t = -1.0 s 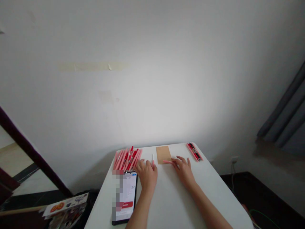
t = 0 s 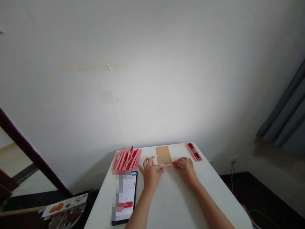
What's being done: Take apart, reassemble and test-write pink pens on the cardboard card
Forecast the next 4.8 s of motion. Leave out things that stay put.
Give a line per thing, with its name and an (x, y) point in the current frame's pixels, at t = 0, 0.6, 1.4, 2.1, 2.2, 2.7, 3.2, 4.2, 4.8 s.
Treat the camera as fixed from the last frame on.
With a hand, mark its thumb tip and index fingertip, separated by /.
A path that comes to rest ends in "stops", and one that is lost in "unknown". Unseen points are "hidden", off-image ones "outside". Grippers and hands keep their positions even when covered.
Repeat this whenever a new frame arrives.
pink pen barrel with clip: (169, 166) (168, 167) (168, 166) (169, 167) (169, 166) (174, 163) (177, 160) (175, 162) (172, 166)
right hand: (175, 165)/(172, 164) (175, 165)/(171, 164) (173, 165)/(172, 164) (175, 165)/(172, 164) (175, 165)/(173, 163) (178, 162)/(176, 161) (180, 160)/(178, 159) (179, 161)/(177, 160) (176, 164)/(174, 164)

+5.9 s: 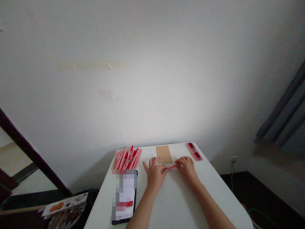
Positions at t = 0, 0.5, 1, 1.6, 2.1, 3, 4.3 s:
pink pen barrel with clip: (172, 167) (172, 165) (175, 164) (177, 163) (175, 165) (176, 174) (172, 171)
left hand: (167, 170)/(167, 169) (166, 170)/(167, 169) (165, 169)/(166, 169) (166, 170)/(165, 169) (165, 170)/(165, 169) (156, 165)/(156, 162) (153, 165)/(151, 165)

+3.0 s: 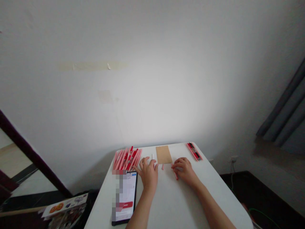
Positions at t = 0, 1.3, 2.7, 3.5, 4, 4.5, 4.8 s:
pink pen grip section: hidden (153, 164) (162, 165) (161, 164) (159, 163) (158, 162) (156, 162)
white pen refill: (152, 158) (152, 158) (169, 165) (169, 163) (170, 162) (171, 160) (171, 159)
left hand: (156, 166)/(156, 162) (152, 165)/(150, 165) (162, 168)/(163, 166) (159, 165)/(160, 163) (158, 164)/(158, 163) (156, 163)/(156, 162) (154, 162)/(153, 164)
right hand: (174, 169)/(171, 168) (180, 165)/(176, 160) (174, 165)/(171, 163) (177, 163)/(174, 162) (178, 162)/(176, 162) stops

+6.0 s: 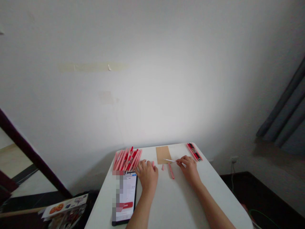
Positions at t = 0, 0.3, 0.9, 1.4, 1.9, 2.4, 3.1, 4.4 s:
white pen refill: (171, 161) (171, 160) (168, 164) (169, 162) (171, 161) (171, 161) (171, 161) (164, 160)
left hand: (152, 165)/(150, 165) (153, 165)/(150, 164) (160, 166)/(161, 164) (158, 165)/(158, 165) (155, 166)/(156, 167) (155, 167)/(156, 168) (154, 167)/(155, 167) (158, 165)/(159, 166)

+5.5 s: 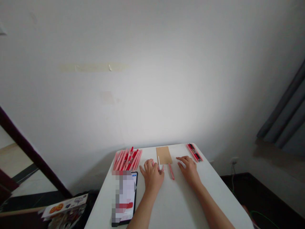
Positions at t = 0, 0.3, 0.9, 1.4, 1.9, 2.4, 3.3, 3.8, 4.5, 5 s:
left hand: (160, 170)/(159, 170) (160, 170)/(159, 170) (149, 164)/(151, 159) (151, 164)/(152, 161) (152, 163)/(152, 161) (152, 163)/(152, 161) (155, 164)/(157, 160) (162, 168)/(163, 166) stops
right hand: (180, 163)/(177, 158) (180, 163)/(176, 158) (180, 165)/(177, 161) (180, 165)/(176, 162) (170, 168)/(166, 166) (167, 169)/(164, 170) (175, 161)/(173, 162) (176, 161)/(173, 161) (176, 163)/(173, 160) (173, 166)/(169, 164)

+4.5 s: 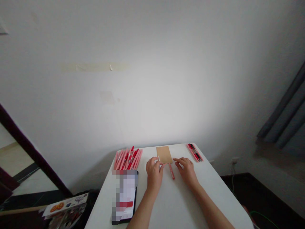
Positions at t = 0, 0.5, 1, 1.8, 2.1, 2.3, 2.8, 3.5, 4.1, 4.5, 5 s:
right hand: (177, 162)/(173, 160) (173, 166)/(169, 163) (173, 166)/(169, 164) (172, 167)/(169, 166) (172, 167)/(170, 166) (172, 166)/(170, 166) (171, 165)/(170, 165) (171, 165)/(170, 165) (174, 168)/(168, 168) (174, 169)/(170, 170) (171, 170)/(170, 169)

